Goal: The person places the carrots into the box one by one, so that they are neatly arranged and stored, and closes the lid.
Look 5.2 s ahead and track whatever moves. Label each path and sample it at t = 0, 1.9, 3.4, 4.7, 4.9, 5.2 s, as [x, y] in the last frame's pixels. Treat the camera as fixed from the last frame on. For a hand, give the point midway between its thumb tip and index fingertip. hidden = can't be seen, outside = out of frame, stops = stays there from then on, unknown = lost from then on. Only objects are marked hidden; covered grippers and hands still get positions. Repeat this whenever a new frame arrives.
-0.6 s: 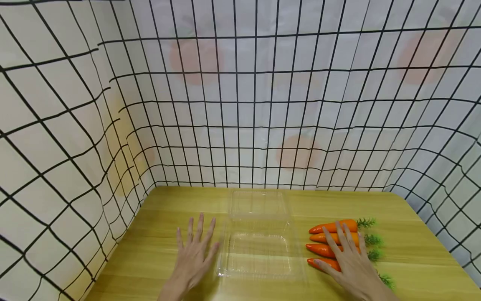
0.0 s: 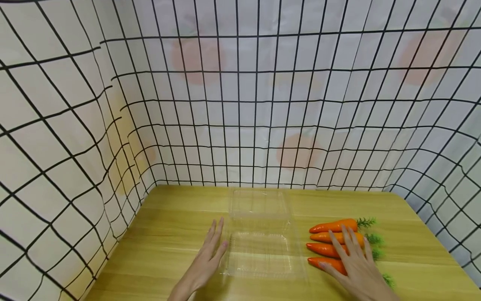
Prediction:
orange toy carrot: [332, 265] hidden [304, 241] [272, 243] stops

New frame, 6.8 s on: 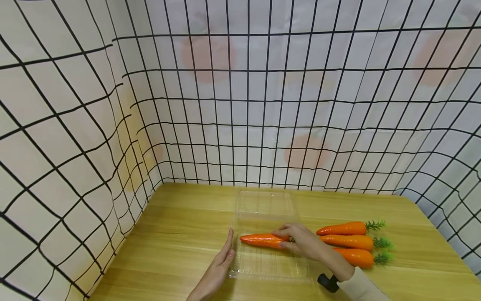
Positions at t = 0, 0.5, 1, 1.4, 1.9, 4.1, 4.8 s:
orange toy carrot: [351, 256] [351, 256] [351, 256] [351, 256] [351, 256] [342, 251] [344, 249]
right hand: [278, 238] [274, 236] [276, 231] [291, 225] [320, 230] [348, 253] [355, 253]

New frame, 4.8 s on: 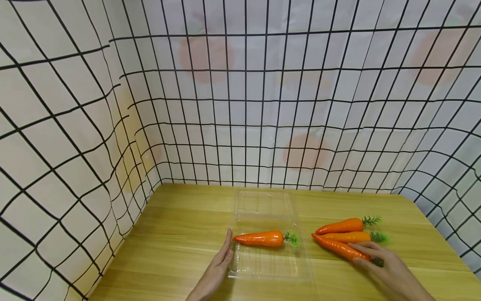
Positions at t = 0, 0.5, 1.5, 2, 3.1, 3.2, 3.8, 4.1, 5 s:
orange toy carrot: [342, 248] [339, 239] [318, 228] [303, 232] [275, 247] [273, 248] [269, 252] [267, 251] [259, 250]
right hand: [354, 252] [353, 242] [334, 231] [320, 233] [287, 246] [286, 247] [280, 249] [279, 249] [271, 249]

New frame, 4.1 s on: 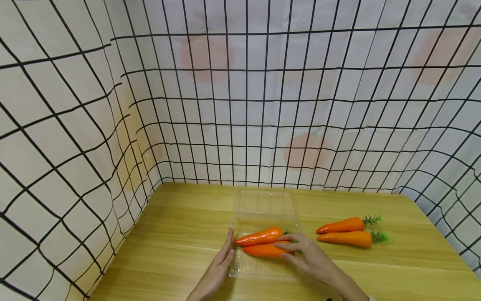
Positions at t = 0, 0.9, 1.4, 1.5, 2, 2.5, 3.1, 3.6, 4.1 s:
right hand: [280, 248] [272, 248] [272, 248] [272, 249] [272, 249] [277, 244] [308, 232] [329, 231] [344, 234]

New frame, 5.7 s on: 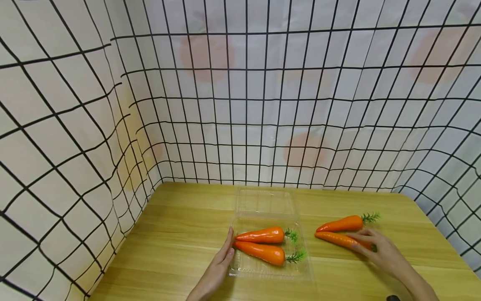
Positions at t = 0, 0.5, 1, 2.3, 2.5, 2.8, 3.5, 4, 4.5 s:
orange toy carrot: [343, 240] [342, 242] [338, 234] [294, 239] [287, 240] [277, 244] [267, 257] stops
right hand: [350, 239] [350, 241] [348, 235] [305, 240] [299, 241] [288, 246] [275, 256] stops

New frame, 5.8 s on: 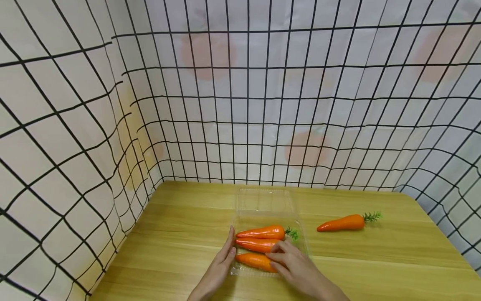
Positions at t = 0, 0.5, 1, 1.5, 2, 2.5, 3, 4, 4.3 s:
right hand: [270, 258] [286, 242] [316, 228] [333, 224] [341, 223] [347, 222] [348, 220] [350, 223] [350, 223]

